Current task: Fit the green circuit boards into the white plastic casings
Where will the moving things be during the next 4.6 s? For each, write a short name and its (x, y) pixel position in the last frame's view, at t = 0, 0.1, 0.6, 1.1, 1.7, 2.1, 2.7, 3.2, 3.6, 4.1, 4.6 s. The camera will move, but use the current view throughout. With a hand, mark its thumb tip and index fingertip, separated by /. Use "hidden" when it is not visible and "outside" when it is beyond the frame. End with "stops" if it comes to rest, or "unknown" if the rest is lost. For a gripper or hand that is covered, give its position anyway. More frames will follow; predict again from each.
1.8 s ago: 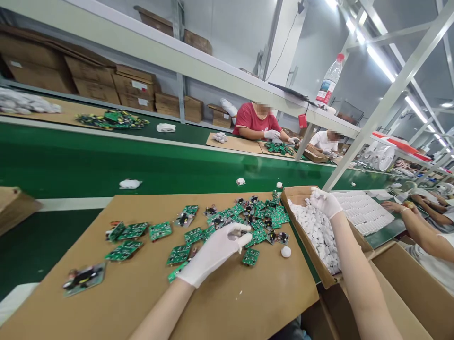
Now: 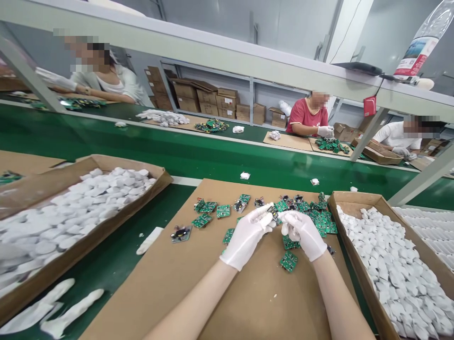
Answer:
white plastic casing: (285, 227) (285, 227) (287, 217) (283, 224) (286, 218) (290, 216) (288, 220) (284, 222) (279, 218) (273, 218) (272, 228)
left hand: (275, 214)/(274, 205) (275, 213)/(275, 205) (275, 214)/(278, 206) (281, 222)/(287, 211) (278, 217)/(282, 207) (279, 218)/(280, 208) (279, 226)/(279, 210) (278, 224)/(278, 210) (277, 216)/(276, 206) (272, 215)/(275, 207) (280, 224)/(279, 214)
right hand: (284, 214)/(278, 219) (283, 215)/(277, 219) (286, 216)/(284, 205) (283, 225)/(277, 214) (286, 215)/(282, 209) (290, 213)/(288, 214) (285, 216)/(289, 225) (282, 219)/(281, 226) (291, 217)/(278, 220) (295, 212)/(286, 209) (279, 222)/(278, 217)

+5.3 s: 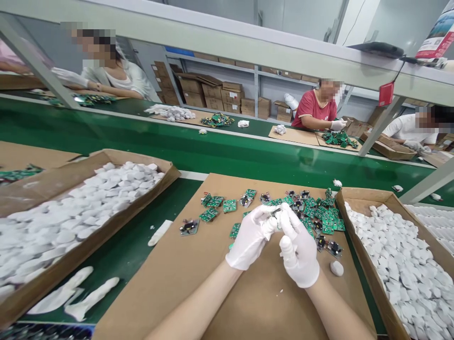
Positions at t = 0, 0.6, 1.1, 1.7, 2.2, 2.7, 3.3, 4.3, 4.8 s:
green circuit board: (275, 218) (280, 223) (290, 218) (282, 229) (275, 231) (285, 227) (285, 229) (286, 232) (285, 221)
white plastic casing: (277, 220) (280, 226) (282, 220) (275, 227) (272, 227) (278, 226) (281, 229) (282, 230) (277, 220)
left hand: (279, 217)/(278, 212) (285, 223)/(293, 220) (287, 217)/(290, 215) (281, 219)/(270, 240) (278, 220)/(271, 237) (279, 221)/(275, 237) (290, 221)/(279, 237) (281, 220)/(278, 238) (274, 210)/(276, 227)
right hand: (282, 242)/(280, 211) (291, 232)/(285, 214) (295, 223)/(294, 201) (276, 238)/(281, 213) (273, 241)/(280, 211) (289, 232)/(287, 207) (288, 224)/(282, 208) (282, 236)/(279, 209) (305, 211)/(312, 188)

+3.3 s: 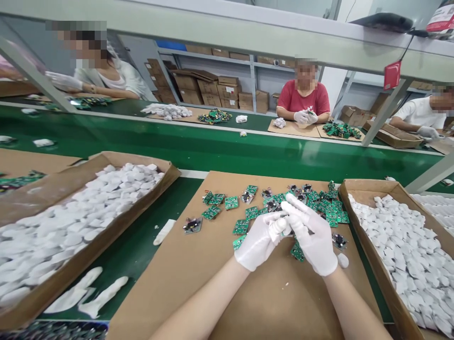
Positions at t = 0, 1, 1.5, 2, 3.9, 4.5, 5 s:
white plastic casing: (282, 225) (283, 226) (278, 215) (276, 216) (285, 224) stops
left hand: (291, 216)/(281, 233) (282, 216)/(280, 234) (275, 206)/(278, 222) (271, 206)/(273, 225) (291, 223)/(277, 233) unknown
right hand: (290, 219)/(282, 203) (284, 232)/(280, 204) (307, 206)/(313, 181) (298, 216)/(297, 196) (282, 231)/(285, 201) (287, 226)/(287, 202) (282, 233)/(284, 205)

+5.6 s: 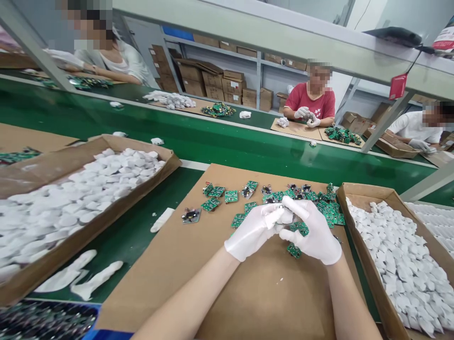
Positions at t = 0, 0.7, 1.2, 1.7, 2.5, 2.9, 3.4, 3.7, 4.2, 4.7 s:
green circuit board: (288, 217) (287, 220) (283, 220) (287, 217) (283, 211) (285, 210) (280, 213) (281, 218) (284, 220) (284, 225)
left hand: (293, 212)/(280, 225) (296, 215)/(285, 223) (284, 206)/(286, 221) (281, 207)/(282, 222) (287, 211)/(292, 207) (280, 214)/(288, 197) (275, 208)/(288, 197) (283, 211)/(277, 223) (283, 210)/(281, 223) (285, 212)/(283, 232)

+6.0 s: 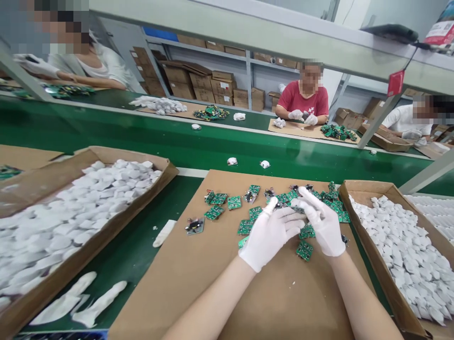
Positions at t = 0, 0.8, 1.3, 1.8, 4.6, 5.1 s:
green circuit board: hidden hidden (281, 207) (286, 216) hidden hidden
white plastic casing: hidden hidden hidden (381, 188) hidden (325, 180)
left hand: (278, 195)/(298, 207) (288, 224)/(286, 206) (282, 229)/(284, 224) (293, 217)/(294, 216) unknown
right hand: (303, 205)/(299, 189) (357, 166)/(359, 160) unknown

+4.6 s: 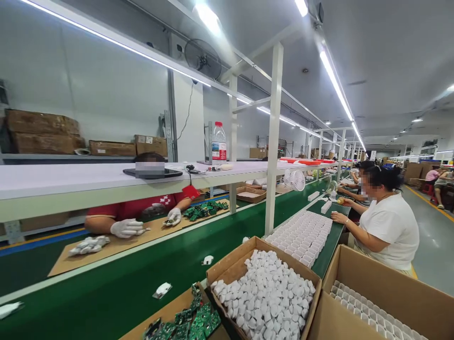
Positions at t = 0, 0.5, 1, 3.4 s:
white plastic casing: hidden outside (172, 304) outside

